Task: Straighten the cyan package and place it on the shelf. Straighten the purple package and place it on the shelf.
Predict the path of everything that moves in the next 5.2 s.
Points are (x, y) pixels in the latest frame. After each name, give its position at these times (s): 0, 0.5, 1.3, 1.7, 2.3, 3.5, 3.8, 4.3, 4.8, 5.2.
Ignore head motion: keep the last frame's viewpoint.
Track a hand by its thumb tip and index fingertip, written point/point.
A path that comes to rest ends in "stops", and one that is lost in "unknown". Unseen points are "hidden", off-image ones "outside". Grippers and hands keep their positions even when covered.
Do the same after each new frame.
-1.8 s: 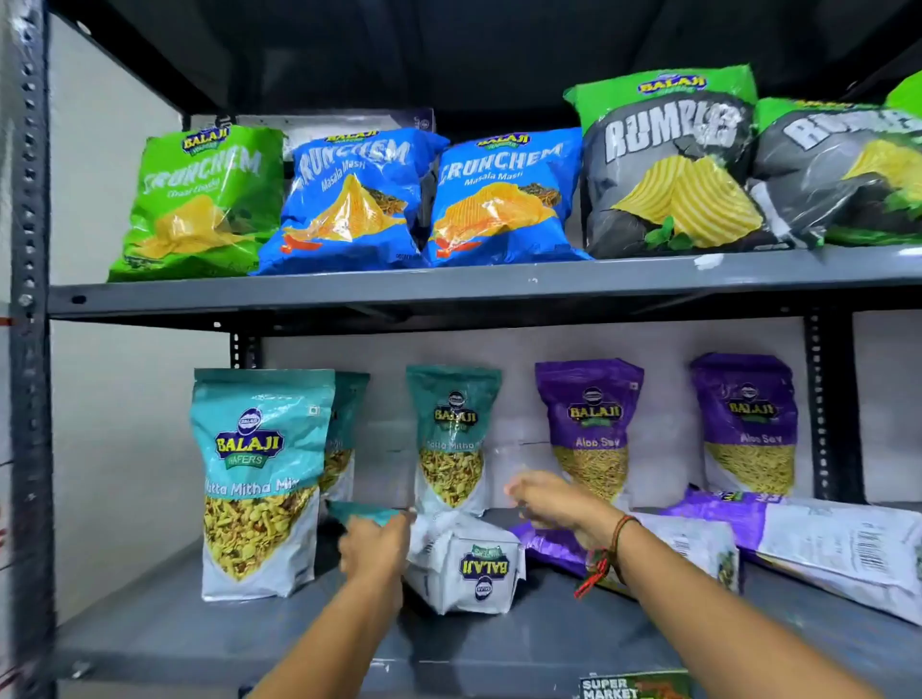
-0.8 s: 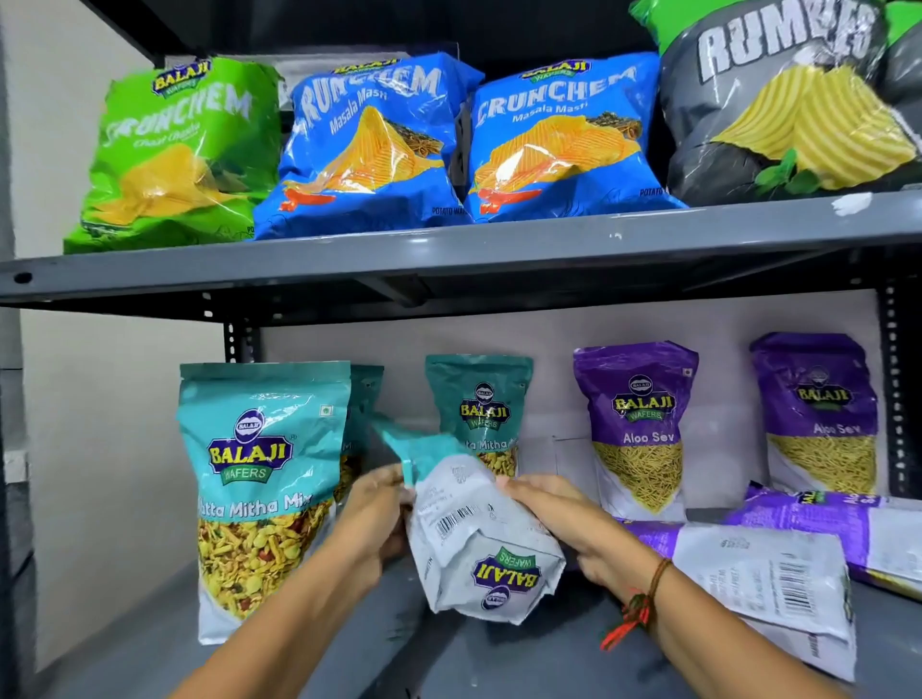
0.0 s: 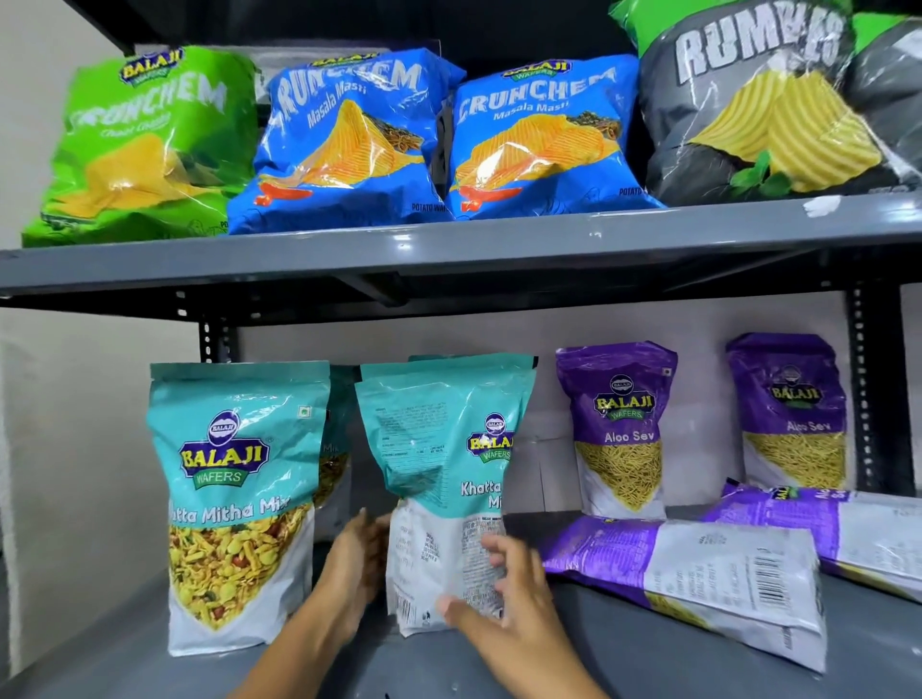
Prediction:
cyan Balaji Khatta Mitha Mix pouch: (447, 493) (470, 508) (454, 489) (433, 484) stops
purple Balaji Aloo Sev pouch: (699, 579) (699, 579) (699, 579) (699, 579) (690, 542) (681, 491) (670, 488) (662, 482) (645, 481) (645, 481)
left hand: (377, 509)/(416, 520) (455, 562)/(423, 559) (474, 563)/(420, 518) (627, 570)/(550, 525) (673, 547)/(674, 534) (655, 531)/(677, 546) (663, 523)/(615, 511) (718, 569)/(632, 522) (878, 545)/(753, 489) outside
right hand: (437, 616)/(467, 540) (453, 599)/(500, 532) (517, 568)/(494, 542) (677, 445)/(668, 452) (701, 506)/(721, 525) (709, 552)/(695, 488) (725, 559)/(706, 515) (733, 542)/(713, 530) (833, 465)/(820, 440) outside

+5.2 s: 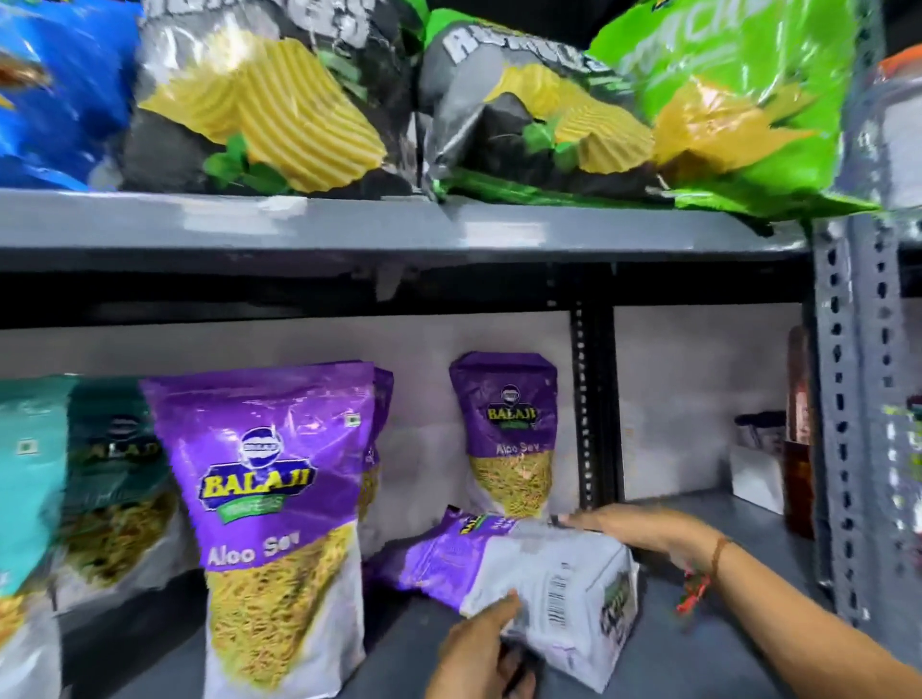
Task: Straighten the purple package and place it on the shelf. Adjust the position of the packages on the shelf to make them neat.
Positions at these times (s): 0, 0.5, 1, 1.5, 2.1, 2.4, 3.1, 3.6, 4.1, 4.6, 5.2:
purple Balaji Aloo Sev pouch: (274, 533) (274, 533) (274, 533) (274, 533) (274, 533) (274, 533) (274, 533) (274, 533) (301, 524) (328, 520) (323, 525)
purple Balaji Aloo Sev pouch: (519, 579) (517, 476) (549, 495) (565, 504) (540, 492) (540, 491) (561, 494) stops
left hand: (530, 616)/(531, 636) (520, 547)/(519, 495) (496, 516)/(527, 512) (556, 554)/(546, 571) (578, 591)/(515, 538) (565, 608)/(505, 531) (612, 623)/(547, 544) (236, 584)/(101, 509) outside/(258, 627) (293, 695)/(287, 613) outside
right hand: (560, 525)/(558, 555) (581, 488)/(565, 477) (597, 550)/(635, 482) (558, 594)/(597, 505) (604, 560)/(594, 551) (592, 610)/(584, 527) (611, 627)/(604, 516) (353, 610)/(396, 502) (306, 680)/(331, 596) (320, 688)/(352, 587) outside/(8, 572)

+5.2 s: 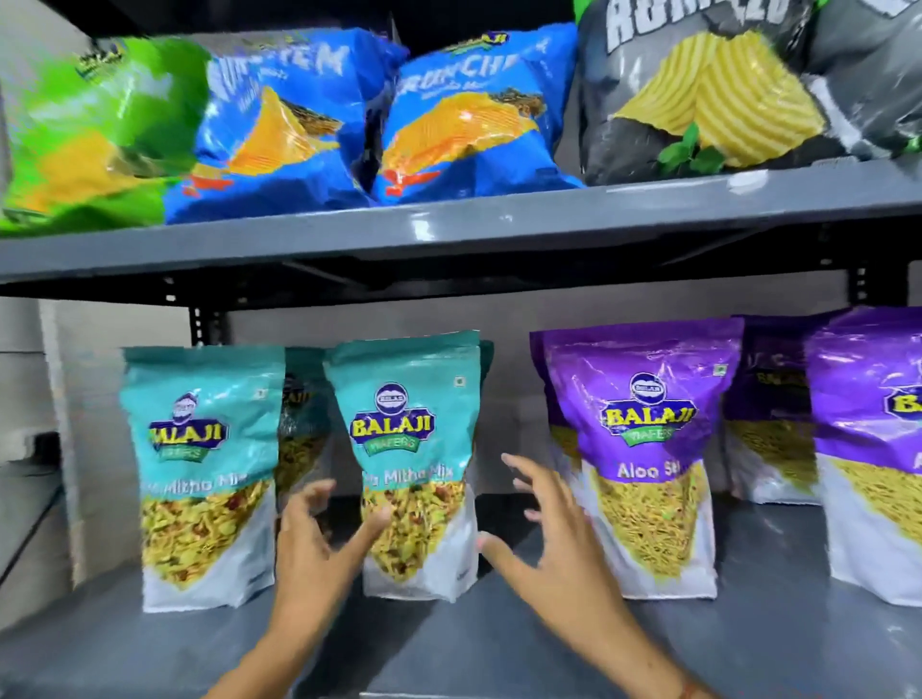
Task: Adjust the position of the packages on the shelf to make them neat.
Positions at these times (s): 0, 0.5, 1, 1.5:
cyan Balaji Khatta Mitha Mix pouch: (412, 467) (415, 464) (417, 470) (374, 464)
left hand: (396, 511)/(341, 480) (394, 582)/(380, 520) (401, 589)/(381, 530) (199, 528)/(134, 490)
right hand: (477, 536)/(496, 458) (424, 585)/(444, 526) (435, 585)/(452, 530) (285, 580)/(294, 508)

